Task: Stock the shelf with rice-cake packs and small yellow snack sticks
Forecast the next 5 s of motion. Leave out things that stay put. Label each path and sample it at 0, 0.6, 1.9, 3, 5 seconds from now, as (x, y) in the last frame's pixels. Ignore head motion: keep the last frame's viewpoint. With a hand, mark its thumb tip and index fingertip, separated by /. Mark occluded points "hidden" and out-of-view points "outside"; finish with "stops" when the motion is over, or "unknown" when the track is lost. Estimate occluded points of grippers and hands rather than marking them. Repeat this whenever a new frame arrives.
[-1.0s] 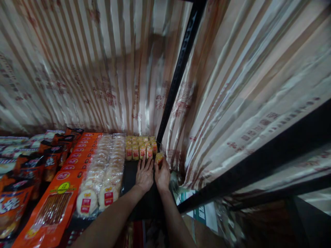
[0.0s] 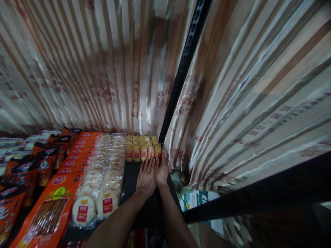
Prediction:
left hand: (154, 173)/(155, 161) (153, 173)/(154, 160) (153, 173)/(154, 162) outside outside

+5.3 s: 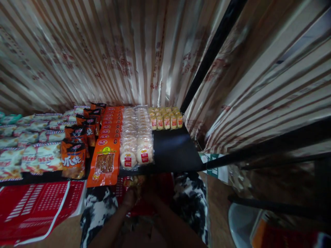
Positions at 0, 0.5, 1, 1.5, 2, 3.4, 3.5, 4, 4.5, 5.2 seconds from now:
small yellow snack pack with red label: hidden hidden hidden (158, 187) (166, 181) (173, 180) (172, 178) (181, 179) (181, 182) (184, 182)
left hand: (136, 195)/(139, 193) (141, 189)/(145, 187) (148, 183)/(148, 186) (153, 180)/(153, 186) (160, 184)/(162, 184) (172, 173)/(169, 171) (173, 171)/(170, 171) (178, 171)/(176, 174) (175, 177)/(174, 176) (183, 184)/(178, 181)

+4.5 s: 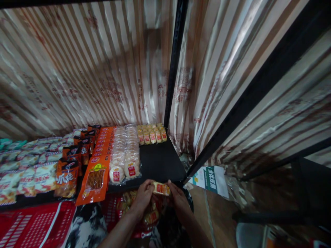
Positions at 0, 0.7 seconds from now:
left hand: (155, 184)/(157, 185) (160, 189)/(158, 189)

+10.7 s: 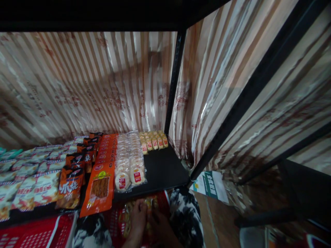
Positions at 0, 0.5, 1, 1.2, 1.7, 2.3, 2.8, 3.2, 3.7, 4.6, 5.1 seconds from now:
small yellow snack pack with red label: (149, 215) (150, 206) (151, 204) (152, 200) (157, 191) (157, 173) (156, 165) (155, 159) (154, 154) (150, 147) (150, 146)
left hand: (145, 203)/(146, 204) (148, 198)/(149, 198) (148, 196)/(148, 194) (147, 194)/(147, 194) (151, 193)/(153, 192) (156, 181)/(155, 175) (156, 170)/(155, 165) (157, 166)/(157, 163) (157, 160)/(159, 160) (154, 153)/(154, 151) (153, 152)/(154, 150)
right hand: (148, 212)/(144, 214) (150, 208)/(148, 210) (152, 206)/(150, 201) (153, 205)/(151, 201) (159, 196)/(157, 192) (159, 177)/(158, 174) (159, 170)/(158, 164) (158, 164)/(157, 160) (157, 159)/(155, 156) (154, 152)/(153, 148) (153, 151)/(152, 148)

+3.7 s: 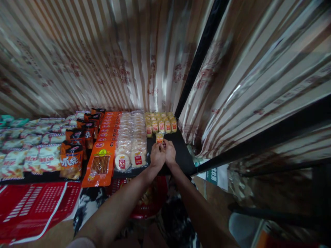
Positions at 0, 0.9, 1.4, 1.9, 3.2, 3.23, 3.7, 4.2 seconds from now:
small yellow snack pack with red label: (160, 139) (156, 130) stops
left hand: (162, 146)/(164, 146) (159, 138)/(160, 136) (159, 137)/(160, 134) (159, 138)/(162, 133) unknown
right hand: (162, 145)/(161, 141) (159, 136)/(158, 132) (159, 135)/(158, 131) (158, 138)/(155, 135) (160, 144)/(157, 139) (160, 144)/(157, 139) (162, 155)/(158, 150) (161, 170)/(157, 163)

